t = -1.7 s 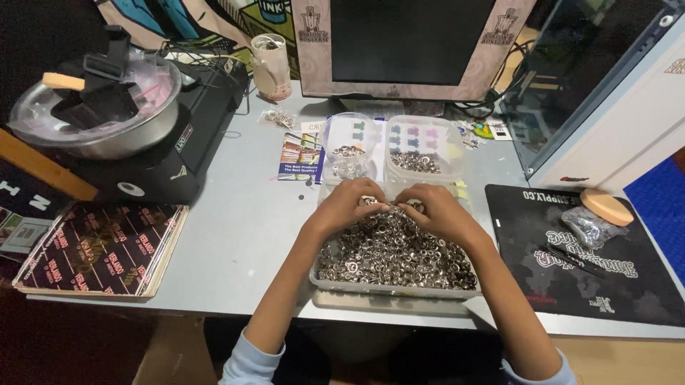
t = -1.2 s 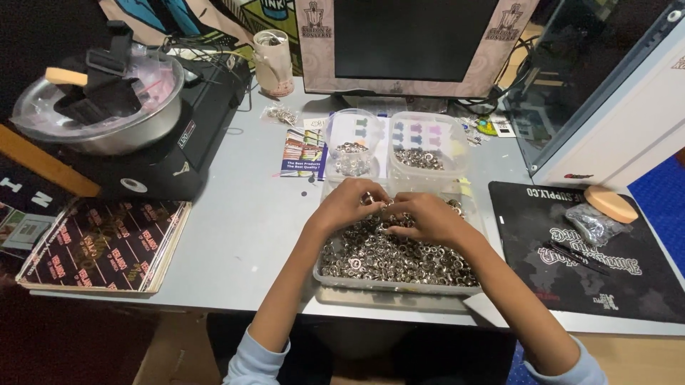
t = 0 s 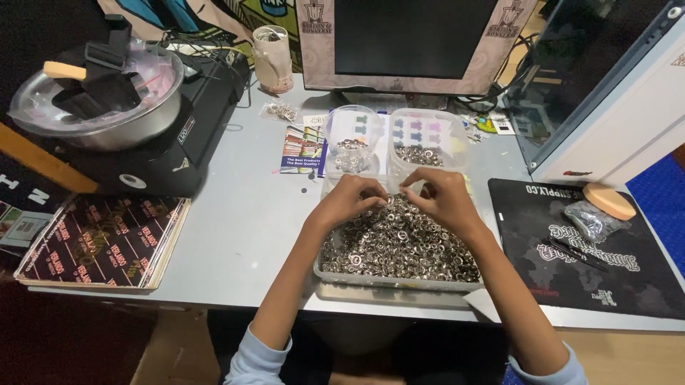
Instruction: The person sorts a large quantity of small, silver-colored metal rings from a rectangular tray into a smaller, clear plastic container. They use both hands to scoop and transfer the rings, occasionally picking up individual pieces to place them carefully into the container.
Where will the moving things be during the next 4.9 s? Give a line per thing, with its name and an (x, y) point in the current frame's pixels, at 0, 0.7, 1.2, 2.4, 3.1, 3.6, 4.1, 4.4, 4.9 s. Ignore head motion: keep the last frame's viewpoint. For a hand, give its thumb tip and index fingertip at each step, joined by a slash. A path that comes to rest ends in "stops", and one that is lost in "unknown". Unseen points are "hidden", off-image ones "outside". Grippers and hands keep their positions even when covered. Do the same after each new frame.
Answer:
left hand: (385, 206)/(386, 203) (386, 201)/(388, 197) (389, 197)/(392, 190) (389, 193)/(392, 174) (385, 221)/(390, 203) (369, 209)/(377, 205) (377, 207)/(380, 201) (380, 215)/(383, 204) (384, 209)/(388, 199)
right hand: (404, 195)/(402, 186) (420, 171)/(415, 164) (405, 198)/(396, 191) (400, 201)/(389, 193) (418, 178)/(417, 154) (383, 224)/(381, 215) (403, 230)/(399, 222) (404, 212)/(400, 196) (401, 205)/(388, 199)

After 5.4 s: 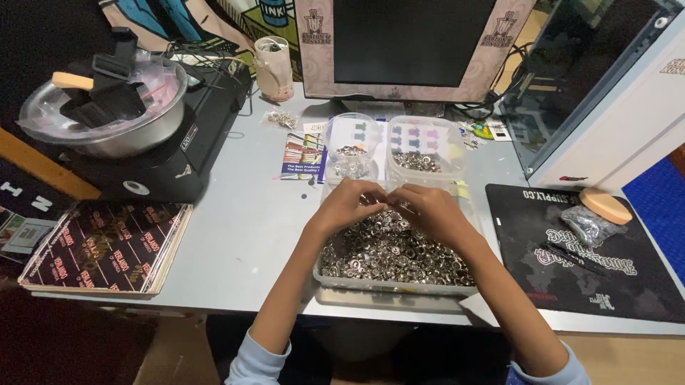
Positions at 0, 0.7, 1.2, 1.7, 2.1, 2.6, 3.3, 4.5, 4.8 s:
small silver metal ring: (386, 204) (363, 172) hidden hidden hidden hidden hidden hidden hidden
left hand: (385, 210)/(388, 200) (363, 175)/(363, 169) (354, 179)/(365, 147) (380, 191)/(386, 186) (386, 204)/(389, 199) (383, 204)/(386, 199) stops
right hand: (398, 207)/(390, 203) (406, 222)/(393, 216) (402, 234)/(388, 223) (397, 215)/(388, 208) (397, 201)/(389, 198) (400, 204)/(389, 195) (400, 207)/(391, 197) (397, 211)/(385, 200) (393, 215)/(382, 205)

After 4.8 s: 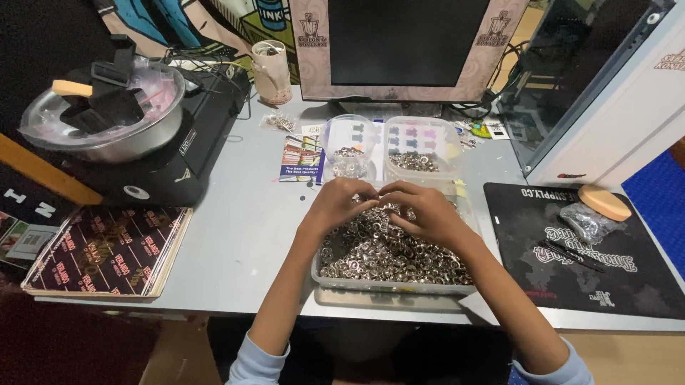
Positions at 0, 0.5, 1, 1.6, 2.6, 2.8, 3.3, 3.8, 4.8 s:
small silver metal ring: (379, 200) (380, 200) (396, 188) hidden hidden hidden hidden hidden hidden
small silver metal ring: hidden hidden hidden hidden (388, 229) (386, 217) (385, 213) (382, 205) hidden
left hand: (376, 203)/(378, 200) (375, 204)/(378, 199) (373, 205)/(375, 201) (372, 216)/(376, 205) (386, 233)/(388, 226) (379, 222)/(382, 212) (379, 220)/(383, 210) (379, 209)/(382, 208) (374, 224)/(380, 217)
right hand: (389, 214)/(378, 205) (389, 212)/(380, 204) (400, 194)/(392, 183) (397, 212)/(391, 208) (392, 233)/(381, 226) (391, 220)/(383, 212) (391, 215)/(386, 211) (394, 212)/(385, 201) (409, 185)/(408, 151)

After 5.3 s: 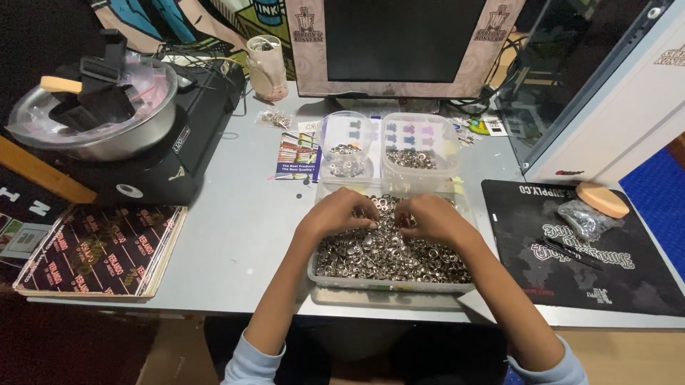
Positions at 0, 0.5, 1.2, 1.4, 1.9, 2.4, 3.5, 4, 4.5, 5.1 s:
small silver metal ring: hidden (384, 207) (384, 198) (379, 190) hidden hidden hidden hidden hidden hidden
small silver metal ring: hidden hidden hidden hidden hidden hidden hidden hidden (384, 235) (395, 196)
left hand: (373, 227)/(377, 221) (380, 213)/(387, 200) (383, 202)/(385, 190) (380, 196)/(380, 183) (355, 176)/(360, 155) (349, 174)/(353, 157) (351, 172)/(357, 164) (360, 177)/(368, 171) (368, 191)/(376, 183) (369, 194)/(378, 186)
right hand: (403, 235)/(397, 224) (396, 212)/(384, 206) (391, 197)/(388, 195) (390, 195)/(389, 196) (386, 209)/(383, 208) (391, 217)/(384, 215) (404, 218)/(396, 212) (397, 235)/(383, 228) (390, 241)/(383, 238) (403, 202)/(397, 199)

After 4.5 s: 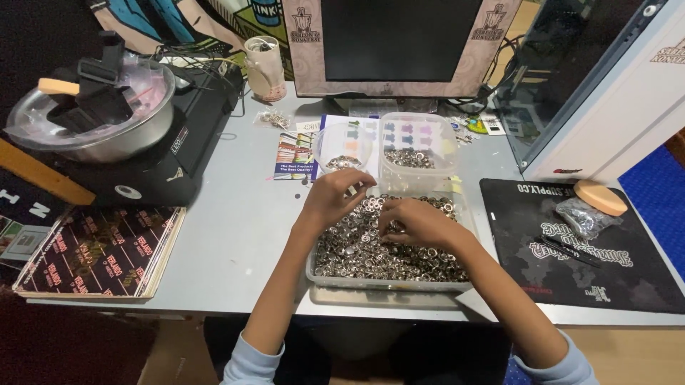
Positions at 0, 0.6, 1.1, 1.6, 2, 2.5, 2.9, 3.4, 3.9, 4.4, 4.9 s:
small silver metal ring: (382, 234) (393, 195) hidden hidden hidden hidden hidden hidden hidden hidden hidden
small silver metal ring: hidden hidden hidden hidden hidden hidden hidden hidden (391, 198) (389, 193) (400, 176)
left hand: (365, 190)/(373, 182) (366, 193)/(376, 185) (365, 197)/(375, 190) (365, 201)/(375, 194) (365, 201)/(374, 194) (365, 201)/(374, 194) (366, 202)/(374, 195) (367, 201)/(375, 195) (387, 201)/(393, 181) (390, 199)/(388, 187) (384, 209)/(387, 199)
right hand: (388, 240)/(381, 237) (400, 201)/(395, 198) (409, 178)/(409, 158) (416, 233)/(414, 219) (408, 254)/(421, 254) (372, 238)/(364, 207) (380, 267)/(367, 243) (405, 219)/(396, 210) (393, 203)/(390, 196) (392, 198)/(389, 191) (403, 180)/(404, 169)

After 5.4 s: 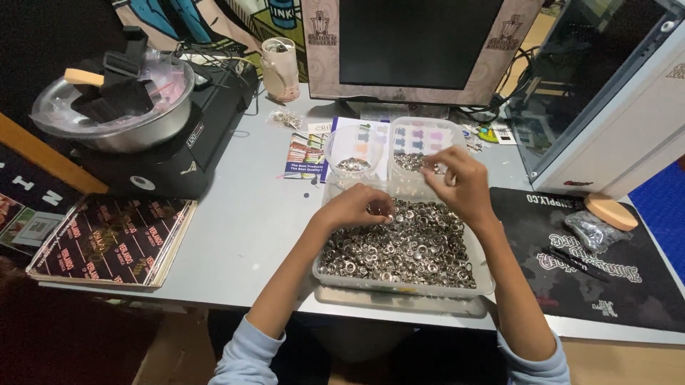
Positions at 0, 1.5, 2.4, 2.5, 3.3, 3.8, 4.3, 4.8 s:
small silver metal ring: hidden (401, 213) (407, 184) (419, 174) hidden hidden hidden hidden
small silver metal ring: hidden hidden hidden hidden (400, 201) (432, 161) hidden hidden
left hand: (388, 226)/(391, 216) (398, 218)/(398, 204) (395, 203)/(394, 186) (397, 204)/(396, 191) (396, 208)/(394, 197) (393, 221)/(393, 211) (387, 240)/(391, 226) (401, 237)/(408, 226)
right hand: (424, 171)/(424, 165) (402, 217)/(399, 213) (412, 191)/(409, 181) (417, 179)/(420, 168) (403, 206)/(395, 189) (434, 163)/(435, 157) (408, 222)/(396, 210) (408, 215)/(402, 209)

